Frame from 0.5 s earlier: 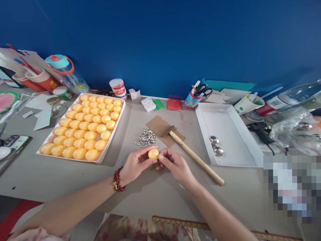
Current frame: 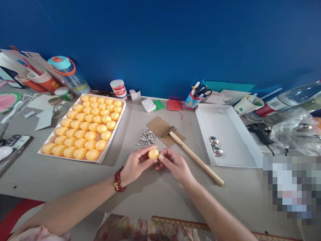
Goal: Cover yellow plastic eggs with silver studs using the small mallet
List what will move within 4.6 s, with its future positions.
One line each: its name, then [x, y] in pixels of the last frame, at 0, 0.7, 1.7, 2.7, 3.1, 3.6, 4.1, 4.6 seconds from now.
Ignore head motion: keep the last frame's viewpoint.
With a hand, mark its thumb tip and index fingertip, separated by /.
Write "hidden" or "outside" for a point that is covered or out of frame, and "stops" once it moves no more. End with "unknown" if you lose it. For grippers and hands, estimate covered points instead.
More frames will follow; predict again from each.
yellow plastic egg: [153, 154] [152, 151] [143, 142] [144, 143] [143, 143] [144, 144] [143, 144] [142, 147]
small wooden-handled mallet: [193, 155] [193, 155] [180, 161] [180, 161] [179, 161] [179, 161] [187, 154] [182, 159]
silver stud: [157, 157] [156, 153] [147, 141] [147, 141] [146, 142] [145, 143] [145, 145] hidden
left hand: [156, 159]/[157, 148] [154, 156]/[155, 145] [144, 144]/[146, 136] [145, 146]/[146, 137] [145, 146]/[146, 137] [144, 145]/[147, 137] [143, 145]/[146, 139] [143, 147]/[148, 142]
right hand: [159, 155]/[160, 158] [168, 151]/[167, 147] [176, 156]/[170, 149] [172, 156]/[167, 148] [172, 157]/[167, 149] [171, 156]/[166, 149] [179, 149]/[176, 142] [174, 153]/[170, 148]

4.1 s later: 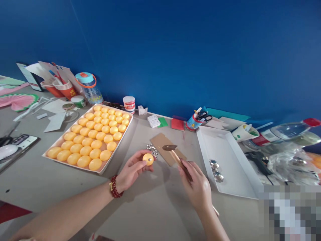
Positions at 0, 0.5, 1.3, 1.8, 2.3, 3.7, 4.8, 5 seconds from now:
small wooden-handled mallet: [190, 175] [185, 180] [182, 184] [194, 176] stops
left hand: [147, 160]/[151, 154] [148, 163]/[152, 158] [150, 163]/[153, 154] [149, 161]/[153, 154] [145, 158]/[149, 154] [149, 163]/[152, 154] [152, 166]/[154, 157] [151, 165]/[153, 157]
right hand: [181, 169]/[179, 162] [177, 172]/[173, 166] [173, 177]/[168, 170] [185, 165]/[183, 157] [173, 166]/[170, 159] [161, 165]/[159, 165] [159, 164]/[160, 167] [158, 164]/[159, 167]

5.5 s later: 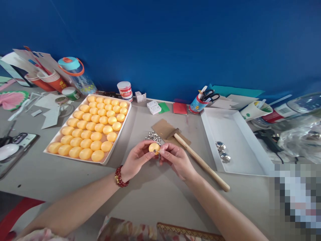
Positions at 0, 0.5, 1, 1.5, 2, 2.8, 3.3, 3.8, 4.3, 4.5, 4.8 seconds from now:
small wooden-handled mallet: [198, 158] [198, 158] [198, 158] [198, 158] [198, 158] [198, 158] [198, 158] [198, 159] [190, 163] [189, 166] [190, 166]
silver stud: [160, 151] [159, 152] [158, 153] [158, 152] [158, 152] [158, 153] [158, 151] [155, 149] [155, 147] stops
right hand: [161, 150]/[162, 153] [161, 150]/[162, 153] [161, 150]/[161, 154] [160, 150]/[161, 154] [160, 151]/[162, 155] [159, 151]/[161, 154] [161, 150]/[160, 151] [187, 149]/[183, 142] [185, 156]/[179, 149] [182, 161]/[175, 152] [181, 160]/[174, 151]

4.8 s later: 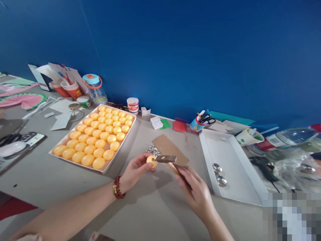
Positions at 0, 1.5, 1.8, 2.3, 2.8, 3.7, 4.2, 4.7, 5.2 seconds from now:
yellow plastic egg: [152, 161] [151, 162] [152, 162] [153, 161] [156, 166] [159, 179] [158, 178] [154, 166] [153, 166]
small wooden-handled mallet: [186, 183] [188, 185] [188, 186] [194, 179] [197, 181] stops
silver stud: [153, 160] [153, 160] [153, 161] [152, 161] [154, 169] [159, 184] [157, 180] [151, 168] [151, 167]
silver stud: [155, 160] [155, 161] [155, 161] [154, 162] [156, 170] [160, 184] [159, 182] [153, 169] [153, 168]
left hand: [152, 163]/[154, 157] [153, 163]/[154, 158] [153, 163]/[154, 158] [151, 163]/[155, 153] [155, 172]/[158, 160] [159, 188]/[163, 176] [159, 184]/[162, 173] [154, 171]/[157, 161] [152, 168]/[156, 160]
right hand: [178, 177]/[172, 167] [177, 177]/[171, 167] [177, 178]/[171, 167] [185, 166]/[181, 157] [176, 171]/[174, 161] [160, 185]/[161, 176] [163, 179]/[162, 175] [159, 160]/[160, 161] [162, 166]/[164, 168]

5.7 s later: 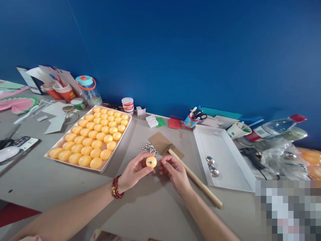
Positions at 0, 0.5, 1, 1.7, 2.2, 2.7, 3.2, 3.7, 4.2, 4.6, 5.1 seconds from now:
silver stud: [160, 161] [159, 165] [159, 166] [158, 167] [159, 167] [158, 167] [158, 167] [158, 168] [157, 169] [157, 169] [153, 162]
right hand: [163, 161]/[162, 162] [161, 167]/[160, 167] [160, 168]/[161, 170] [160, 167]/[161, 170] [160, 167]/[161, 169] [160, 167]/[160, 169] [160, 166]/[160, 169] [160, 166]/[160, 170] [159, 167]/[160, 170] [159, 167]/[160, 170] [172, 159]/[172, 155]

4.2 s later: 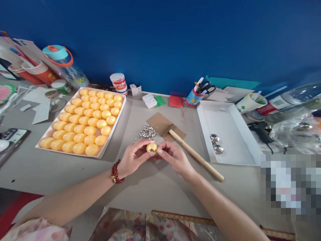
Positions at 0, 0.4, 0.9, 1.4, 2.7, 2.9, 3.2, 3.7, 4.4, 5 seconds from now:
yellow plastic egg: [152, 149] [152, 149] [148, 143] [145, 140] [147, 142] [147, 143] [147, 143] [147, 142] [148, 142] [156, 155]
small wooden-handled mallet: [193, 153] [193, 153] [193, 153] [194, 152] [185, 158] [183, 158] [183, 158] [184, 158] [196, 153] [194, 154]
silver stud: [150, 150] [151, 151] [147, 144] [144, 140] [146, 140] [147, 140] [147, 140] [147, 139] [145, 141] hidden
silver stud: [152, 151] [152, 151] [149, 144] [146, 140] [149, 141] [149, 140] [149, 140] [148, 140] [147, 143] hidden
silver stud: [156, 152] [156, 152] [151, 145] [149, 141] [151, 141] [151, 142] [151, 142] [151, 141] [149, 144] hidden
left hand: [153, 153]/[154, 143] [153, 154]/[154, 143] [148, 146]/[151, 136] [146, 144]/[148, 132] [148, 145]/[150, 137] [148, 145]/[150, 137] [149, 146]/[150, 138] [148, 144]/[150, 137] [147, 145]/[150, 135] [154, 160]/[158, 148]
right hand: [158, 150]/[159, 153] [158, 150]/[160, 152] [173, 140]/[173, 135] [180, 136]/[177, 133] [170, 149]/[166, 144] [170, 149]/[165, 144] [169, 149]/[164, 144] [170, 148]/[165, 144] [177, 138]/[174, 134] [154, 160]/[152, 153]

